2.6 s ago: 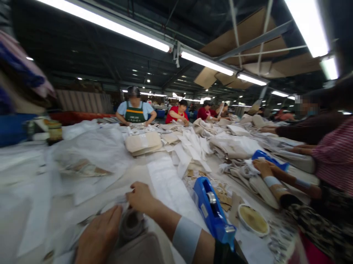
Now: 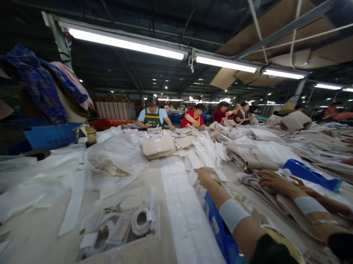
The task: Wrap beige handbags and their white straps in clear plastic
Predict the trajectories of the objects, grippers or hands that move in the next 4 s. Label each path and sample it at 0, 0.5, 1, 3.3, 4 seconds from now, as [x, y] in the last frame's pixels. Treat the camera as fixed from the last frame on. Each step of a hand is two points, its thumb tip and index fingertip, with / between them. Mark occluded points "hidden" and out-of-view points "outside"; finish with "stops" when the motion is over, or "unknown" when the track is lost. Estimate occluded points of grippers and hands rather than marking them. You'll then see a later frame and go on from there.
beige handbag with wrapped straps: [121, 246] [121, 246] hidden outside outside

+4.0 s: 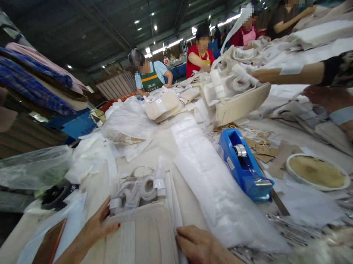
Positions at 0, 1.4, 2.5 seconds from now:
left hand: [121, 218]/[109, 199] [121, 219]/[116, 198] [115, 230]/[118, 203]
right hand: [184, 247]/[179, 249] [177, 221]/[177, 227] [194, 184]/[192, 174]

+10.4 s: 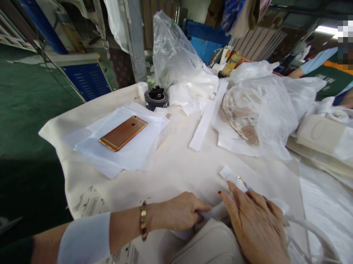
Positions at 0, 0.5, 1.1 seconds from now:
beige handbag with wrapped straps: [218, 246] [222, 241] [228, 247]
left hand: [199, 223]/[213, 232] [183, 228]/[214, 215] [204, 231]/[198, 225]
right hand: [235, 205]/[221, 193] [241, 208]/[227, 196] [232, 197]/[228, 192]

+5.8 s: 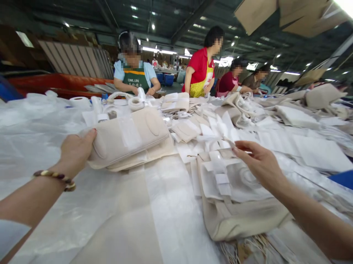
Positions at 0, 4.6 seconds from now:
beige handbag with wrapped straps: [128, 135] [59, 200]

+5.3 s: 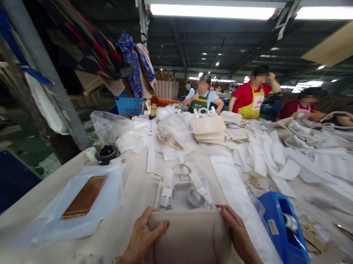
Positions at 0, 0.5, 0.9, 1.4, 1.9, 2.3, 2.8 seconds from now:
beige handbag with wrapped straps: [189, 231] [189, 225] [190, 226] [187, 230] [188, 230] [185, 228] [189, 223]
left hand: [165, 222]/[159, 217] [165, 217]/[160, 216] [166, 214]/[161, 216] [168, 216]/[161, 216] [173, 194]/[167, 196] [172, 192]/[171, 193] [167, 190]/[163, 190]
right hand: [221, 209]/[215, 209] [216, 207]/[211, 206] [219, 211]/[218, 211] [212, 213]/[214, 210] [210, 208]/[213, 214] [209, 206]/[214, 213] [200, 188]/[202, 192]

